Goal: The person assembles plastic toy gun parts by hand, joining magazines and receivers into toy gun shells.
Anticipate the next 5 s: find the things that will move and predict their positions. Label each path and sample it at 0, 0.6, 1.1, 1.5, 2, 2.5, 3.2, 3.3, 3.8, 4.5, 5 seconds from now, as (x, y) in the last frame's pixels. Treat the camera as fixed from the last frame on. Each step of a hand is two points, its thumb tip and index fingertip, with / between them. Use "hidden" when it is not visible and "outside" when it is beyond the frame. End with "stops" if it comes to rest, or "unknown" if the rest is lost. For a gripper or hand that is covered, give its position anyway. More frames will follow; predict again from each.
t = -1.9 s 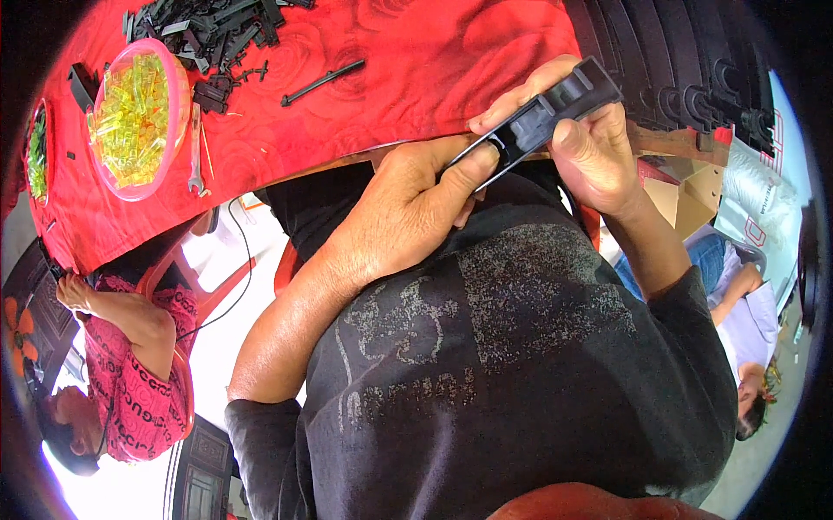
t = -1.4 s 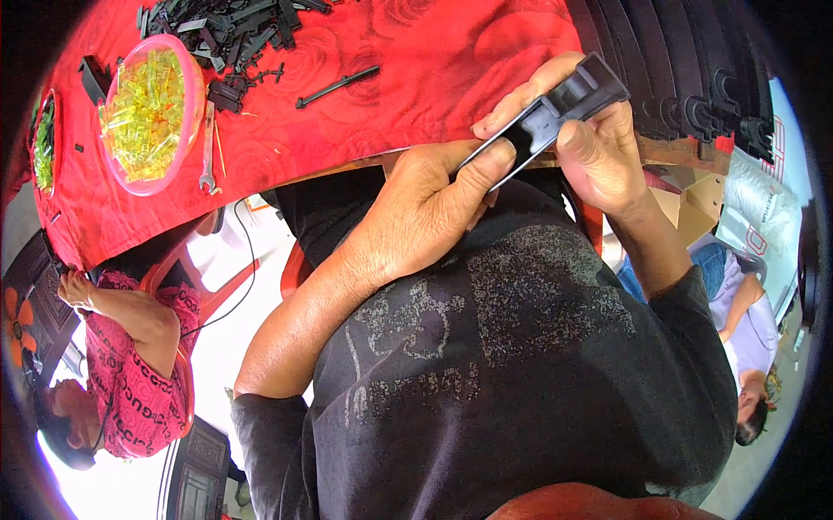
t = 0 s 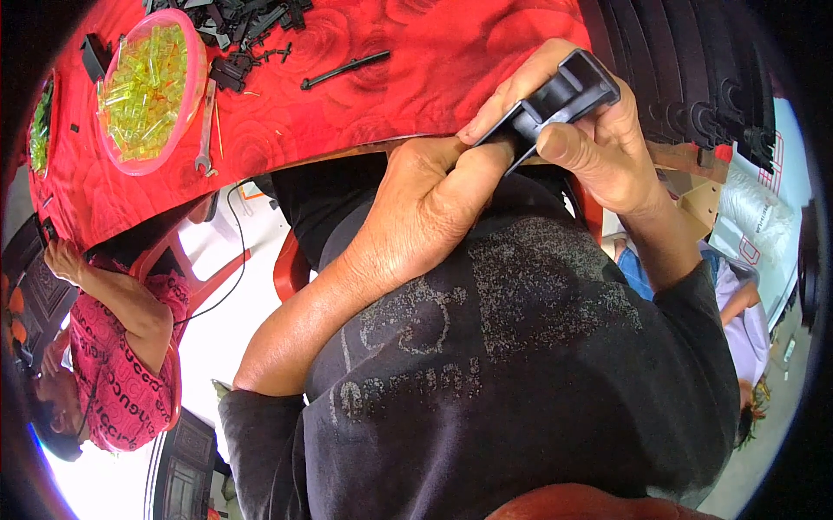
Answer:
long black plastic shell: (527, 120) (502, 128) (524, 118) (538, 133) (553, 139) (553, 143) (551, 154) (551, 156) (543, 154) (525, 138) (519, 133)
left hand: (496, 136)/(486, 200) (473, 151)/(477, 212) (512, 135)/(499, 181) (484, 171)/(481, 175) (514, 161)/(497, 197) (527, 163)/(498, 208) (514, 174)/(493, 205) (511, 173)/(496, 211) (509, 169)/(497, 219) (446, 183)/(450, 168) (458, 172)/(448, 155)
right hand: (545, 149)/(512, 98) (501, 174)/(476, 109) (544, 143)/(503, 90) (580, 132)/(538, 88) (589, 143)/(552, 97) (584, 157)/(545, 107) (575, 187)/(536, 115) (575, 193)/(535, 117) (561, 190)/(529, 119) (610, 108)/(551, 79) (598, 100)/(545, 74)

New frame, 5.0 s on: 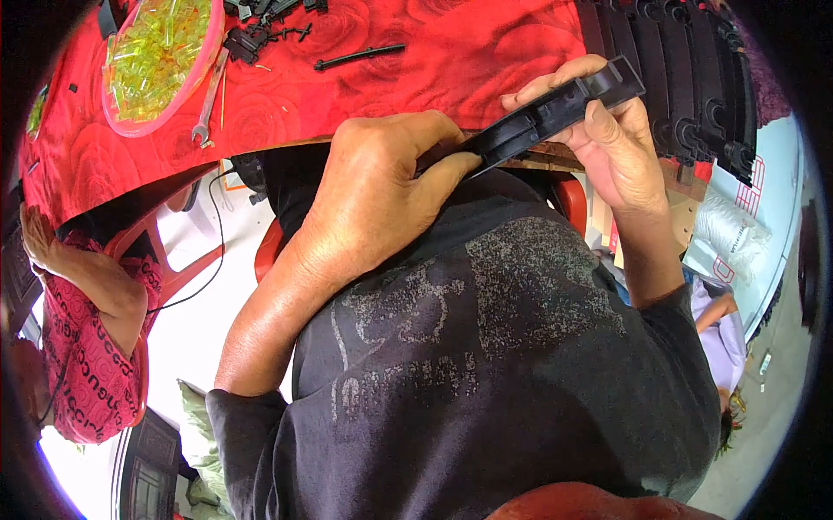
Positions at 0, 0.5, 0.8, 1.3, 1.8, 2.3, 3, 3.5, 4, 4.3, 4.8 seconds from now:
long black plastic shell: (523, 127) (525, 132) (524, 132) (519, 128) (526, 107) (509, 106) (579, 121) (762, 134) (747, 106) (751, 112) (751, 112)
left hand: (462, 160)/(453, 144) (465, 162)/(460, 156) (467, 165)/(463, 163) (465, 170)/(459, 135) (451, 152)/(521, 101) (452, 156)/(507, 79) (485, 183)/(438, 37) (460, 146)/(436, 63) (428, 87)/(428, 75) (398, 82)/(397, 73) (384, 78)/(376, 57)

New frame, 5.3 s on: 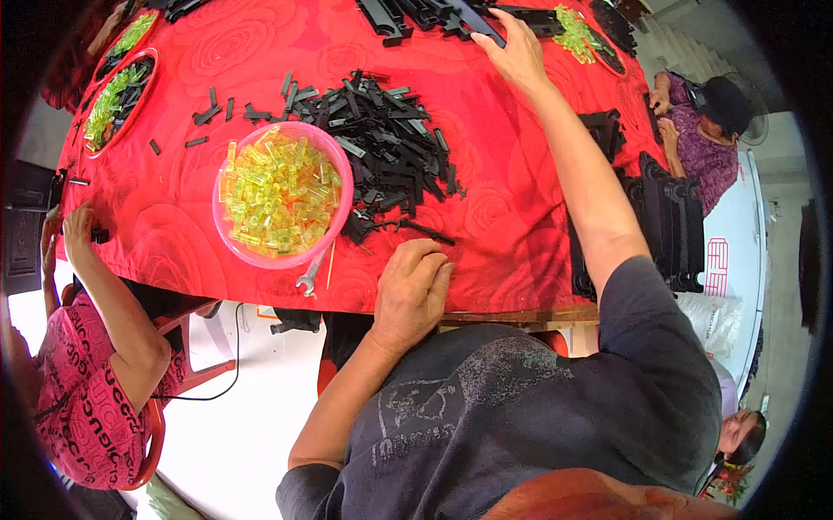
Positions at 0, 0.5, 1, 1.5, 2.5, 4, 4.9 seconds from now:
bunch of black plastic shells: (469, 18) (430, 13) (438, 14) (485, 114) (465, 153) stops
bunch of black plastic shells: (384, 17) (384, 17) (384, 17) (384, 17) (391, 22) (501, 160) (501, 160)
right hand: (475, 34)/(491, 13) (419, 26)/(449, 0) (437, 46)/(465, 26) (489, 158)/(513, 145) (382, 36)/(394, 10) (533, 95)/(546, 82) (434, 4)/outside

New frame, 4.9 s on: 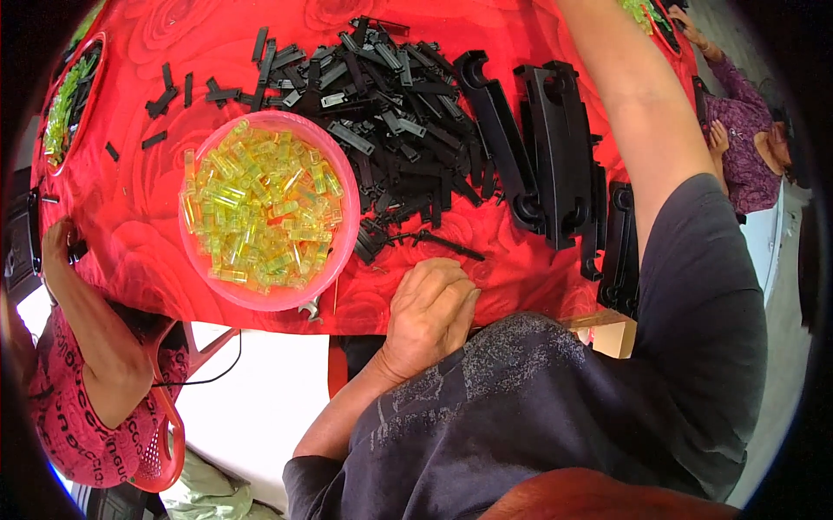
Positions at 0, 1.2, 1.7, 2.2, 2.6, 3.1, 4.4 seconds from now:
bunch of black plastic shells: (560, 149) (560, 149) (560, 149) (560, 149) (560, 149) (560, 149) (567, 164)
long black plastic shell: hidden (624, 214) (641, 290) (632, 304) (632, 304) (632, 304) (614, 215)
long black plastic shell: (621, 247) (621, 247) (621, 247) (621, 247) (611, 233) (615, 183) (594, 199)
left hand: (468, 293)/(471, 287) (470, 273)/(467, 272) (510, 262)/(516, 245) (530, 251)/(543, 224) (511, 290)/(522, 274) (490, 302)/(502, 290) (520, 219)/(552, 183)
right hand: outside (594, 182)/(612, 146) (586, 240)/(619, 189) (554, 282)/(607, 230) (592, 275)/(618, 251) (599, 222)/(626, 191) (554, 218)/(613, 178)

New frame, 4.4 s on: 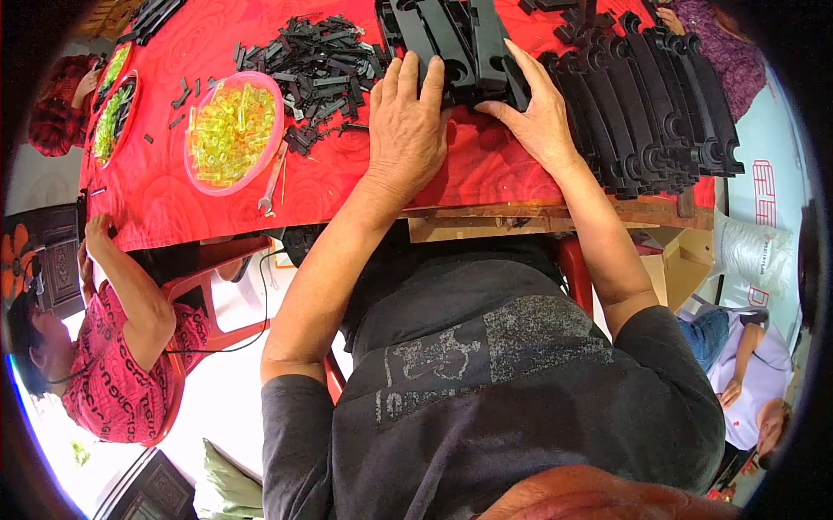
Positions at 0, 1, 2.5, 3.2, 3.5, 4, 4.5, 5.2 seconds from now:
bunch of black plastic shells: (436, 36) (453, 69) stops
long black plastic shell: (488, 45) (503, 68) stops
long black plastic shell: hidden (387, 154) (432, 173) (438, 170) (447, 167) (446, 158) (440, 149) (445, 156)
left hand: (442, 108)/(438, 59) (330, 228)/(328, 189) (373, 125)/(373, 106) (404, 187)/(389, 152) (398, 189)/(390, 160) (390, 173)/(373, 141) (339, 164)/(323, 140) (328, 170)/(318, 147)
right hand: (482, 102)/(507, 41) (513, 114)/(540, 69) (470, 185)/(467, 158) (473, 185)/(470, 156) (476, 186)/(474, 145) (507, 147)/(468, 133) (503, 162)/(459, 131) (562, 121)/(468, 139)

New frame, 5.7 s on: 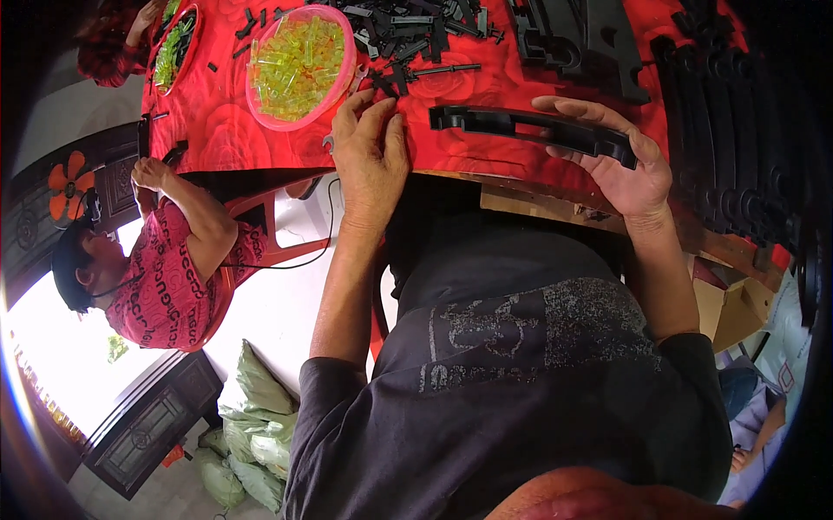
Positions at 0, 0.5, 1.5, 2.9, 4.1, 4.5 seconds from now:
long black plastic shell: (532, 127) (533, 131) (525, 134) (508, 145) (500, 130) (504, 134)
small translucent yellow insert: hidden hidden hidden (503, 151) (496, 132) (502, 135)
left hand: (397, 120)/(388, 101) (414, 106)/(384, 90) (328, 62)/(320, 55) (480, 142)/(477, 131) (466, 129)/(467, 119) (472, 139)/(475, 123)
right hand: (645, 133)/(555, 100) (669, 121)/(555, 105) (611, 144)/(544, 102) (565, 179)/(519, 125) (545, 163)/(508, 120) (552, 166)/(510, 122)

